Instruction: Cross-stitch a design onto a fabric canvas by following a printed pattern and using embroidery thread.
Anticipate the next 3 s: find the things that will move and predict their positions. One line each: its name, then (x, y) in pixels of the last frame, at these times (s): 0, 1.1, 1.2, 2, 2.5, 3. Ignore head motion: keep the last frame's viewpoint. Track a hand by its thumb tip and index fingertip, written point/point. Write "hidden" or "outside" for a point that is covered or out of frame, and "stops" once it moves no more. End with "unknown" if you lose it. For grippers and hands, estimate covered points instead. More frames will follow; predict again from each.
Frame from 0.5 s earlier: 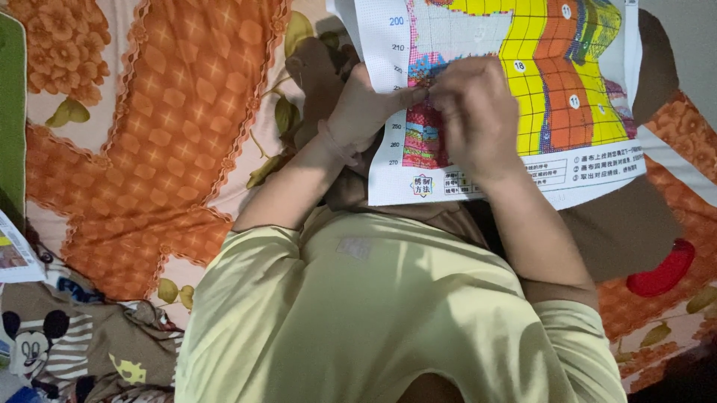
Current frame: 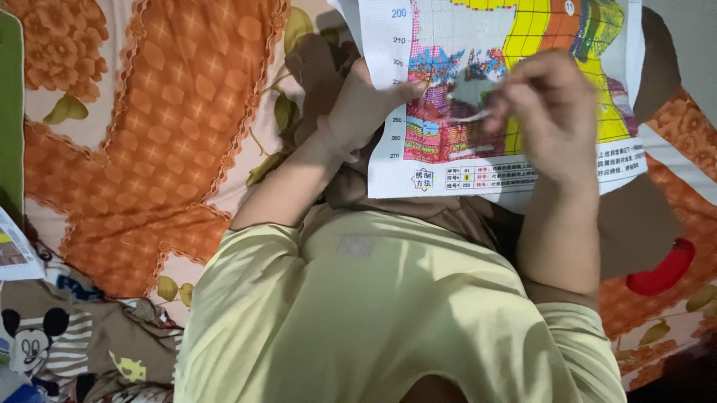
needle with white embroidery thread: (476, 115) (437, 91) (437, 91) (425, 99) (477, 85) (517, 106)
left hand: (425, 86)/(420, 51) (424, 87)/(420, 56) (423, 89)/(421, 58) (423, 89)/(422, 63) (421, 92)/(419, 58) (427, 98)/(419, 77)
right hand: (513, 86)/(509, 87) (453, 85)/(443, 82) (452, 85)/(443, 82) (430, 83)/(425, 80) (514, 72)/(518, 68) (608, 106)/(609, 103)

